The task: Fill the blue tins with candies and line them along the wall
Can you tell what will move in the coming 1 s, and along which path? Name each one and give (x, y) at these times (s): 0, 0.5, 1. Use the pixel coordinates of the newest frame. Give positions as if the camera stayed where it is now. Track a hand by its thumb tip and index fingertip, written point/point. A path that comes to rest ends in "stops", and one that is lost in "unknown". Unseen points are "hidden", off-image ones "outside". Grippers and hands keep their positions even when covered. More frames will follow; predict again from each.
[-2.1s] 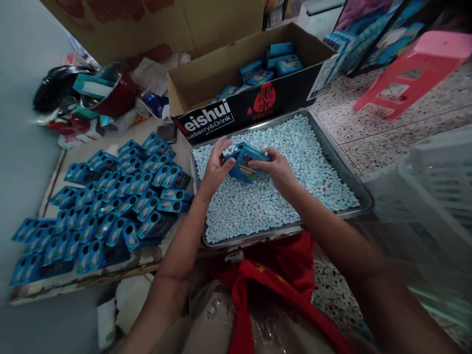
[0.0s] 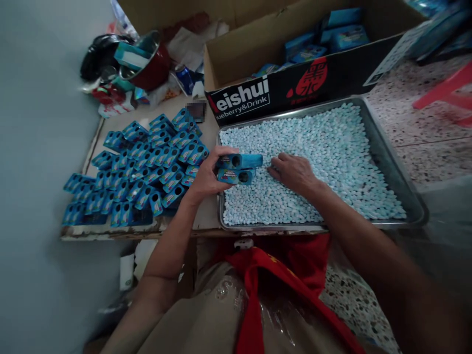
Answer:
pair of blue tins: (237, 169) (250, 157) (259, 150)
handful of pale blue candies: hidden (300, 141) (289, 135)
left hand: (241, 184)/(237, 155) (247, 171)/(248, 147) (255, 165)/(253, 140)
right hand: (270, 167)/(273, 169) (301, 114)/(292, 132) (288, 107)/(287, 125)

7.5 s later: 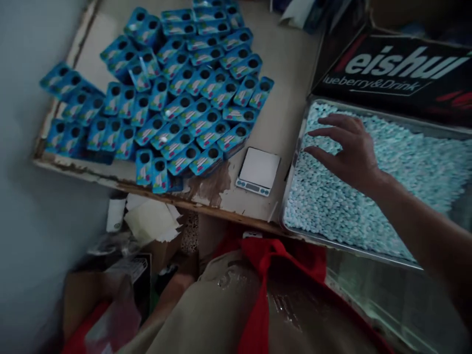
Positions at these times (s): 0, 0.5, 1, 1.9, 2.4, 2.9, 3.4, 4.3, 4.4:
right hand: (307, 148)/(305, 139) (281, 185)/(277, 183) (262, 204)/(263, 192) (237, 196)/(240, 184) (237, 195)/(241, 182) (274, 177)/(279, 165) (297, 195)/(306, 174) (315, 175)/(316, 166) (314, 177)/(315, 168)

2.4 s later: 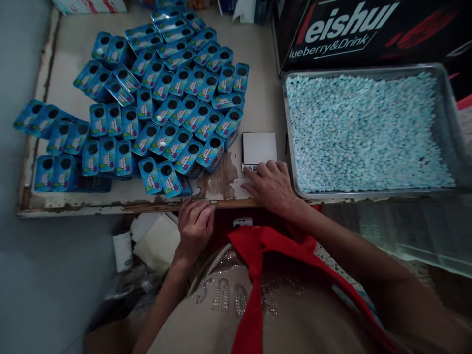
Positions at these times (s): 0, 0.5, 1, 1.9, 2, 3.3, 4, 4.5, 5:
small digital scale: (260, 150) (260, 150) (264, 153) (264, 155) (261, 155) (251, 157) (257, 143) stops
blue tin: hidden hidden hidden hidden hidden hidden hidden (231, 91) (260, 107)
left hand: (211, 207)/(215, 207) (230, 192)/(233, 187) (244, 179)/(241, 161) (263, 176)/(271, 140) (260, 177)/(271, 142) (233, 134)/(225, 115) (233, 130)/(238, 121) (237, 106)/(239, 72) (258, 117)/(273, 96)
right hand: (245, 182)/(245, 170) (276, 151)/(275, 140) (301, 163)/(302, 142) (311, 139)/(308, 132) (311, 141)/(307, 135) (249, 176)/(237, 138) (307, 104)/(316, 89) (299, 115)/(298, 108) (294, 128)/(301, 112)

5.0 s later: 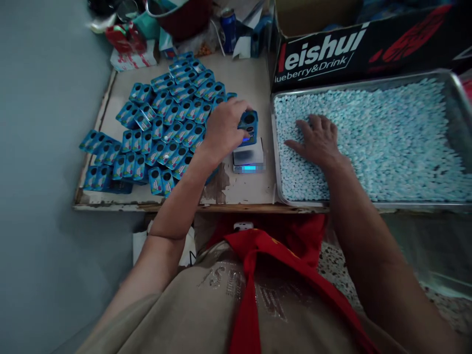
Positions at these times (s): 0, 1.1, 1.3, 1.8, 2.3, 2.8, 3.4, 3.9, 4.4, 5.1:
blue tin: (246, 126) (250, 138) (250, 138) (268, 124) (304, 121) (294, 122) (246, 137) (245, 140) (243, 137) (237, 143)
handful of pale blue candies: hidden (358, 124) (357, 125) (335, 105) (348, 97) (380, 121) hidden hidden hidden hidden
left hand: (242, 135)/(253, 118) (241, 137)/(245, 118) (236, 131)/(244, 112) (266, 139)/(271, 125) (299, 134)/(305, 121) (293, 134)/(301, 115) (248, 148)/(249, 129) (252, 134)/(258, 129) (239, 132)/(239, 128) (229, 130)/(228, 119)
right hand: (286, 141)/(293, 126) (365, 83)/(368, 115) (358, 107)/(341, 155) (360, 54)/(344, 95) (418, 17)/(348, 84) (390, 107)/(393, 108) (299, 144)/(310, 134) (288, 144)/(294, 140) (280, 125)/(287, 127) (264, 118)/(268, 111)

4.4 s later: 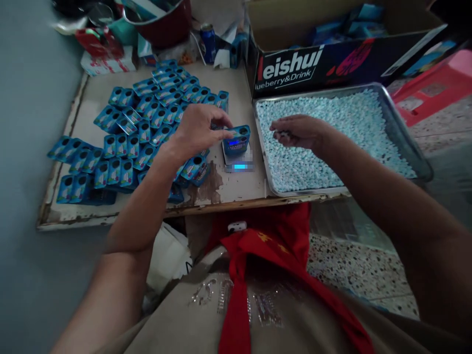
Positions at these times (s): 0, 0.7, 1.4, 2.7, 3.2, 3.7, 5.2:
blue tin: (236, 140) (231, 146) (241, 138) (240, 132) (238, 145) (238, 145) (99, 118)
left hand: (233, 134)/(232, 131) (223, 134)/(221, 124) (241, 143)/(244, 133) (243, 139)/(242, 124) (235, 150)/(234, 127) (219, 134)/(219, 121) (97, 144)/(82, 117)
right hand: (265, 129)/(273, 131) (252, 123)/(256, 117) (275, 125)/(279, 123) (274, 131)/(272, 123) (276, 135)/(279, 127) (284, 121)/(286, 127) unknown

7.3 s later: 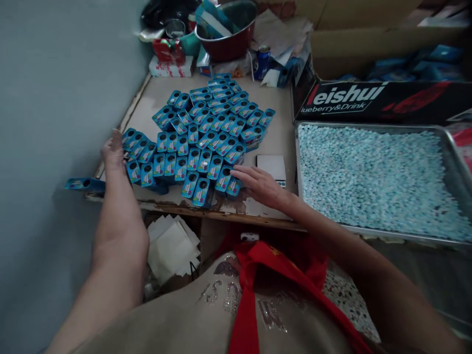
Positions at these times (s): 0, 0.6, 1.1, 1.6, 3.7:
blue tin: (235, 183) (274, 177) (317, 133) (372, 71) hidden
pair of blue tins: (195, 189) (195, 189) (195, 189) (195, 189) (207, 200)
left hand: (112, 125)/(121, 137) (229, 169)/(221, 148) (264, 196)/(275, 180) (218, 198)/(221, 195) (222, 206)/(196, 194)
right hand: (246, 185)/(227, 174) (277, 178)/(273, 172) (306, 143)/(316, 133) (385, 57)/(391, 68) (313, 147)/(294, 144)

